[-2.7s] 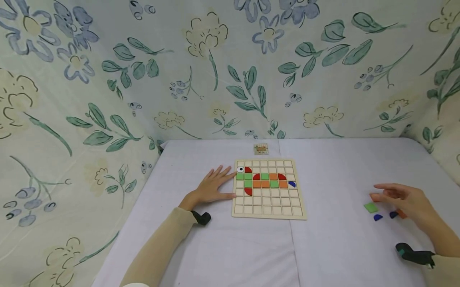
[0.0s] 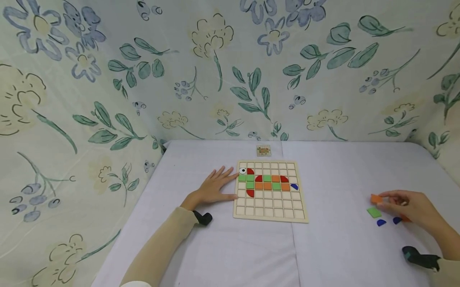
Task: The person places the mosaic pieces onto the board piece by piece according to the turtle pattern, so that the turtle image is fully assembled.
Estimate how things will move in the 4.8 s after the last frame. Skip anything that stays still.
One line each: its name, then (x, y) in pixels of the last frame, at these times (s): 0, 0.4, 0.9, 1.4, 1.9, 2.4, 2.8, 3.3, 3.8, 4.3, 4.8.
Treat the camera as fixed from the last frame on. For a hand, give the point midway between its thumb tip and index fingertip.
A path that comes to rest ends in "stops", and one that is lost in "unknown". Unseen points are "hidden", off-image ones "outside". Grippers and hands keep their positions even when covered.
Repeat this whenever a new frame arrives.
orange square tile: (376, 199) (363, 195) (338, 192) (314, 189) (289, 187) (268, 189) (261, 191) stops
right hand: (384, 200) (373, 199) (347, 195) (321, 192) (295, 190) (273, 191) (266, 193) (265, 195) (264, 195) (266, 193) (279, 190)

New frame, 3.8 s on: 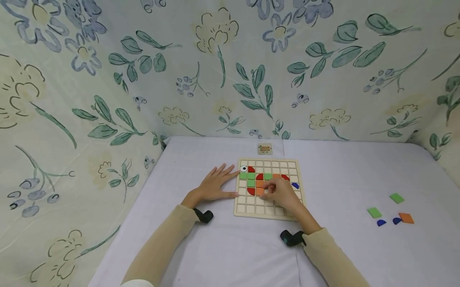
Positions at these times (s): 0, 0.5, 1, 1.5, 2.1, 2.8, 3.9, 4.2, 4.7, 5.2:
green square tile: (374, 212) (374, 212) (374, 212) (374, 212) (374, 212) (374, 212) (374, 213) (374, 213) (374, 209) (355, 198)
right hand: (265, 193) (267, 192) (281, 188) (311, 192) (358, 201) (382, 209) (382, 215) (382, 216) (381, 211) (363, 201)

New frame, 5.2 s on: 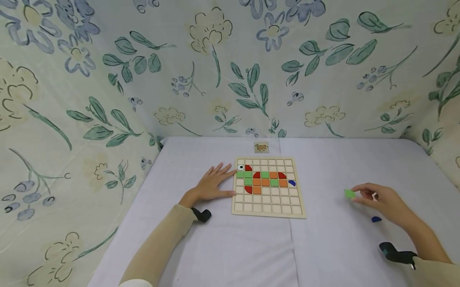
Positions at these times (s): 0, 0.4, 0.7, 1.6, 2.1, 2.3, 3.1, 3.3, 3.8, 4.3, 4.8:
green square tile: (350, 194) (326, 190) (309, 187) (274, 187) (267, 190) stops
right hand: (358, 196) (334, 193) (316, 190) (279, 191) (273, 191) (272, 192) (271, 192) (271, 192) (278, 186) (310, 179) (355, 184)

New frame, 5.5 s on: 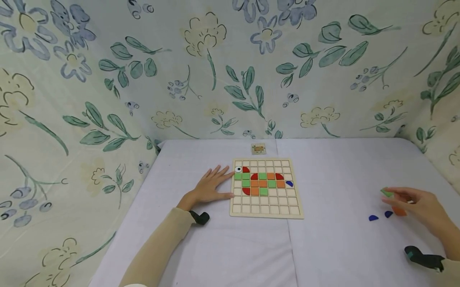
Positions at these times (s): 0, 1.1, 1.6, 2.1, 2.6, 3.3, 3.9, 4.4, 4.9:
orange square tile: (399, 211) (399, 211) (399, 212) (398, 212) (397, 209) (363, 201) (327, 199) (301, 196) (280, 190)
right hand: (392, 195) (405, 212) (407, 212) (406, 212) (405, 209) (372, 204) (334, 202) (308, 199) (285, 191)

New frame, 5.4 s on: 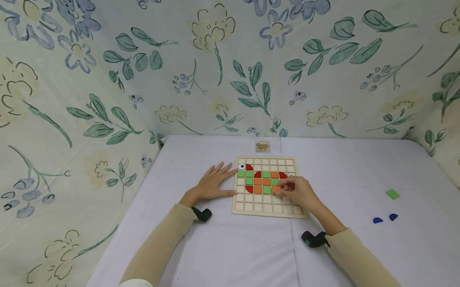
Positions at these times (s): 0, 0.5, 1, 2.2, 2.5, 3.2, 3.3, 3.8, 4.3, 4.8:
right hand: (281, 190) (281, 192) (281, 192) (351, 182) (377, 183) (396, 190) (396, 191) (395, 194) (395, 196) (400, 195)

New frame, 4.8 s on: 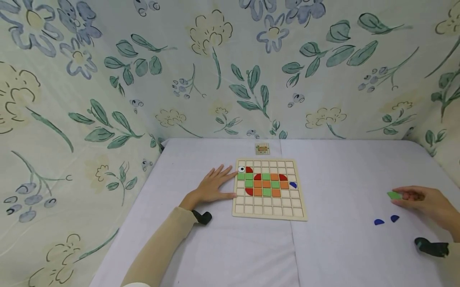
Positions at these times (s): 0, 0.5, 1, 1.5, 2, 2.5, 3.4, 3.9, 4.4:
green square tile: (395, 195) (393, 196) (393, 196) (381, 189) (355, 186) (321, 188) (288, 191) stops
right hand: (401, 196) (403, 198) (402, 198) (389, 192) (364, 189) (329, 192) (293, 193) stops

